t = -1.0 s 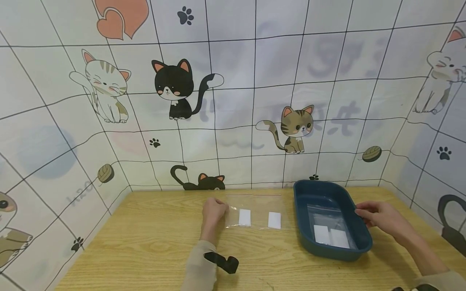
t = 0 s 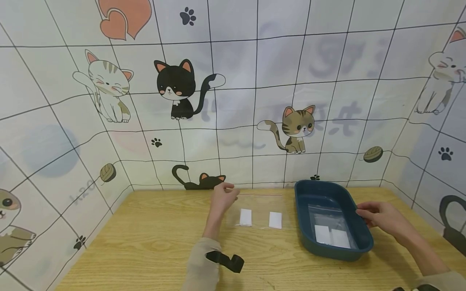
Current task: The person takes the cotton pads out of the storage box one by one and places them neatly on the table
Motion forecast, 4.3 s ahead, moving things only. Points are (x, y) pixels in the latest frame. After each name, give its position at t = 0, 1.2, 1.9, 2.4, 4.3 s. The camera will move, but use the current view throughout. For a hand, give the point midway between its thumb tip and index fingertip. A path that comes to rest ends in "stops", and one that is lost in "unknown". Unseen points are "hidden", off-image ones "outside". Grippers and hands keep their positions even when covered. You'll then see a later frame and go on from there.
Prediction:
left hand: (239, 189) (264, 186) (281, 187) (297, 193) unknown

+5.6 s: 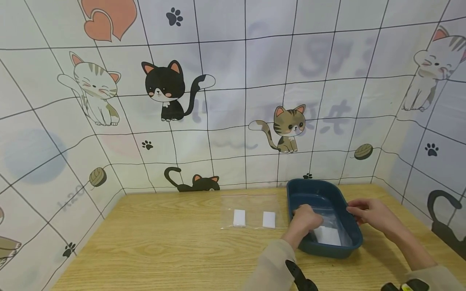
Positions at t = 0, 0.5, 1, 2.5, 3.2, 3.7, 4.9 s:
clear bag with cotton pad: hidden hidden hidden (319, 218) (307, 215) (297, 214) (261, 207)

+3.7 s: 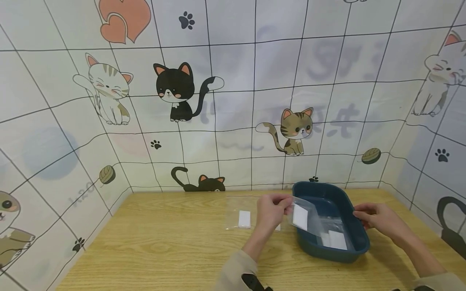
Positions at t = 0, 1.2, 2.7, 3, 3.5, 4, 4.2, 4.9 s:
clear bag with cotton pad: (303, 216) (267, 208) (235, 201) (228, 202) (219, 203) (213, 205) (211, 206) (208, 211)
left hand: (296, 199) (260, 193) (227, 188) (221, 190) (212, 192) (205, 196) (204, 197) (200, 206)

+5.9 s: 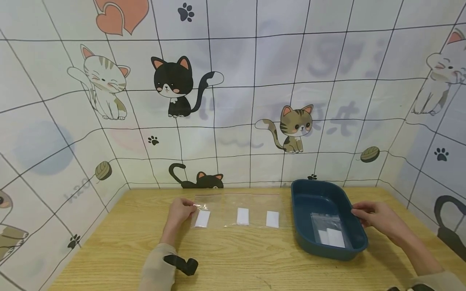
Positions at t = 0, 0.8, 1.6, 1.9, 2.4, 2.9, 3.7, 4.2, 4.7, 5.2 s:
left hand: (197, 208) (198, 207) (194, 201) (197, 197) (205, 195) (214, 192) (227, 187) (238, 187) (250, 189) (264, 191)

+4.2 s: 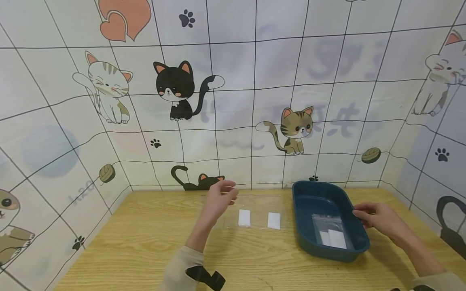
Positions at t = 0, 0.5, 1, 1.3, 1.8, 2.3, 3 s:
left hand: (239, 188) (251, 190) (265, 192) (273, 194) (285, 193) (299, 194) (313, 199)

